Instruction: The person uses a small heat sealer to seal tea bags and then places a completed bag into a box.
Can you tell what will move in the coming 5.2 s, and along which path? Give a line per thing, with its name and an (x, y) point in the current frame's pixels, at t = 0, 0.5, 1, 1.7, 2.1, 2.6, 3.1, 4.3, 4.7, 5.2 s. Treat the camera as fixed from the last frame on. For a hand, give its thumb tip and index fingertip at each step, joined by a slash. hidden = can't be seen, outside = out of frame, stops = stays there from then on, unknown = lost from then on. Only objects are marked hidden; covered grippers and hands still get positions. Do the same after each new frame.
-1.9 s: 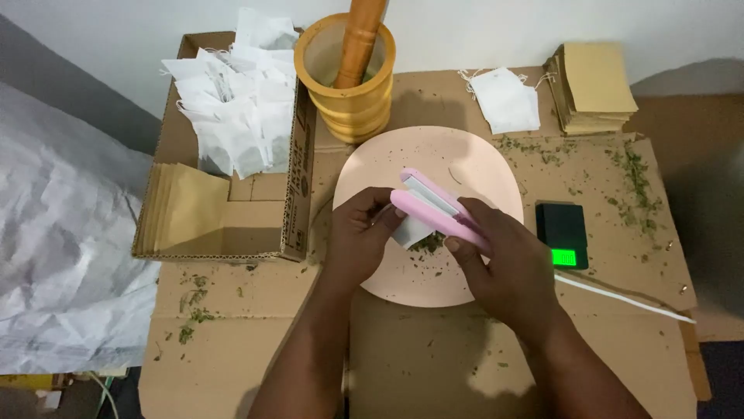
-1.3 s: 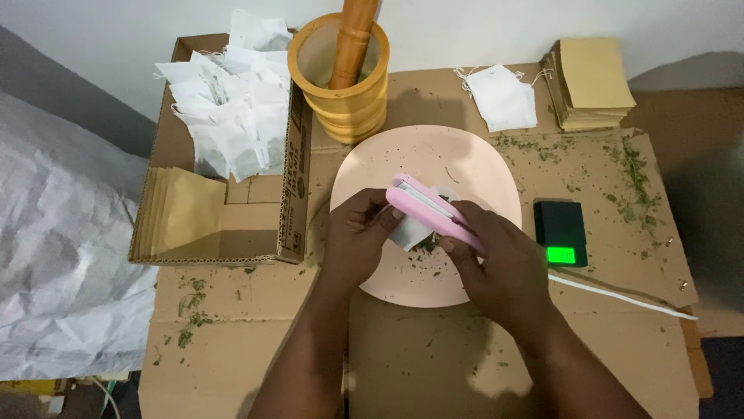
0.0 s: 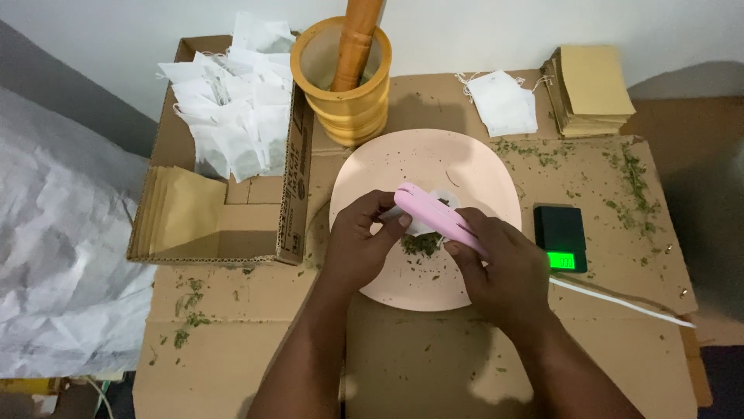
left hand: (409, 213)/(410, 201) (405, 218)/(412, 204) (405, 222)/(415, 210) (400, 221)/(411, 209) (401, 220)/(412, 209) (403, 221)/(415, 211) (401, 222)/(414, 212) (405, 224)/(416, 218) stops

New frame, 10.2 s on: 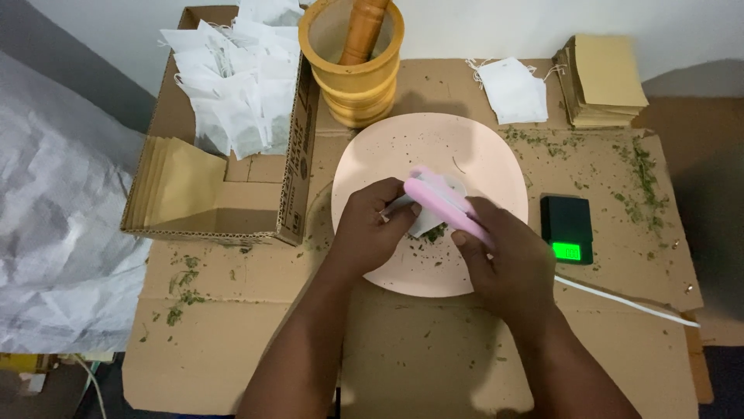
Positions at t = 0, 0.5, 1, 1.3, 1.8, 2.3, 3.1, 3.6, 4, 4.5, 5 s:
pink heat sealer: (464, 218) (642, 171) (635, 194) (637, 196) (642, 201) (623, 190) stops
filled white tea bag: (421, 215) (416, 202) (384, 215) (373, 282) (365, 283) (369, 277) stops
small brown paper envelope: (609, 70) (609, 70) (609, 70) (609, 70) (609, 70) (609, 70) (609, 65) (606, 78) (436, 175) (420, 186) (420, 191)
left hand: (411, 206)/(418, 201) (406, 200)/(405, 206) (375, 215)/(381, 210) (365, 284)/(359, 297) (359, 282)/(355, 286) (356, 237)/(346, 217) (356, 172)/(354, 158) (362, 174)/(362, 158) (433, 187)/(417, 133) (405, 184)/(401, 165) (413, 189)/(411, 164)
right hand: (457, 230)/(467, 198) (629, 195)/(646, 186) (625, 190)/(645, 175) (640, 195)/(635, 195) (642, 196)/(652, 180) (633, 143)/(627, 129) (605, 129)/(596, 101) (669, 72)/(687, 48) (468, 169)/(479, 155) (443, 190)/(452, 169) (431, 193)/(440, 191)

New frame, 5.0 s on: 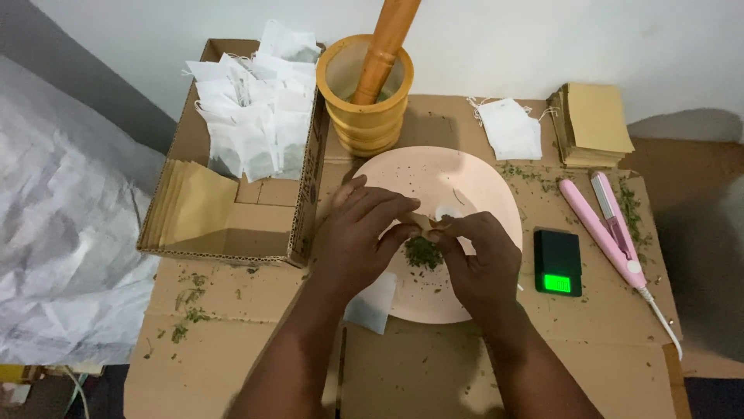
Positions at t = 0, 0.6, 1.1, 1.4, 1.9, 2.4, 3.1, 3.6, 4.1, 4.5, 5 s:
small brown paper envelope: (423, 222) (422, 223) (416, 224) (418, 227) (425, 217) (425, 219) (426, 214) (420, 216) (419, 229) (417, 219) (408, 226)
left hand: (418, 223)/(417, 201) (402, 215)/(418, 201) (400, 212)/(417, 206) (403, 212)/(416, 209) (409, 217)/(414, 206) (400, 215)/(409, 207) (391, 208)/(400, 207) (385, 194)/(386, 196) (384, 202)/(380, 199) (390, 203)/(387, 171) (391, 217)/(361, 153)
right hand: (434, 227)/(442, 226) (438, 228)/(431, 227) (430, 231)/(434, 230) (426, 233)/(434, 228) (446, 222)/(450, 224) (438, 227)/(442, 233) (432, 229)/(435, 218) (438, 232)/(436, 220) (441, 237)/(438, 226) (433, 235)/(435, 219) (432, 236)/(425, 226)

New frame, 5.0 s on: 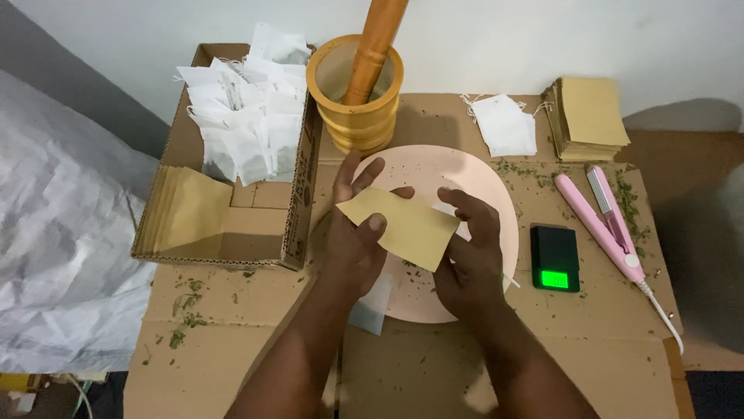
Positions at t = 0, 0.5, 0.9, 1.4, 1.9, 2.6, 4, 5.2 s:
filled white tea bag: (369, 306) (369, 306) (369, 306) (369, 306) (369, 306) (369, 306) (369, 306) (376, 283)
small brown paper envelope: (399, 226) (383, 233) (382, 232) (367, 224) (362, 219) (388, 230) (377, 279) (324, 323)
left hand: (381, 218)/(352, 154) (355, 205)/(340, 164) (383, 215)/(351, 162) (363, 205)/(340, 163) (355, 203)/(330, 159) (389, 217)/(366, 161) (357, 303)/(397, 238) (336, 347)/(319, 280)
right hand: (425, 236)/(417, 225) (390, 259)/(393, 240) (388, 250)/(410, 200) (402, 250)/(396, 233) (411, 256)/(400, 267) (397, 259)/(397, 259) (407, 287)/(413, 307) (390, 270)/(383, 244)

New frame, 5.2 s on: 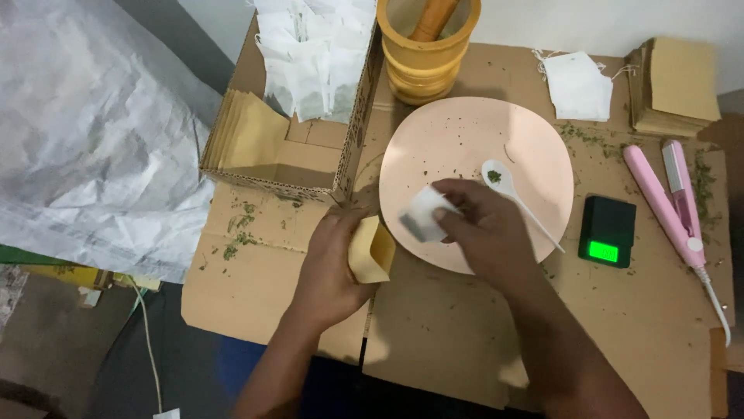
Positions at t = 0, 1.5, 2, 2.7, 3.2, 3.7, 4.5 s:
filled white tea bag: (428, 214) (460, 216) (456, 218) (457, 217) (458, 219) (452, 228) (461, 228)
small brown paper envelope: (369, 250) (407, 237) (407, 236) (407, 235) (409, 237) (410, 234) (426, 226)
left hand: (377, 274)/(368, 211) (428, 261)/(400, 194) (414, 261)/(398, 191) (420, 259)/(400, 192) (428, 260)/(404, 195) (427, 261)/(403, 192) (440, 264)/(420, 184)
right hand: (438, 211)/(434, 185) (489, 211)/(493, 178) (484, 212)/(491, 179) (484, 212)/(494, 180) (483, 214)/(492, 183) (464, 229)/(481, 187) (472, 229)/(492, 180)

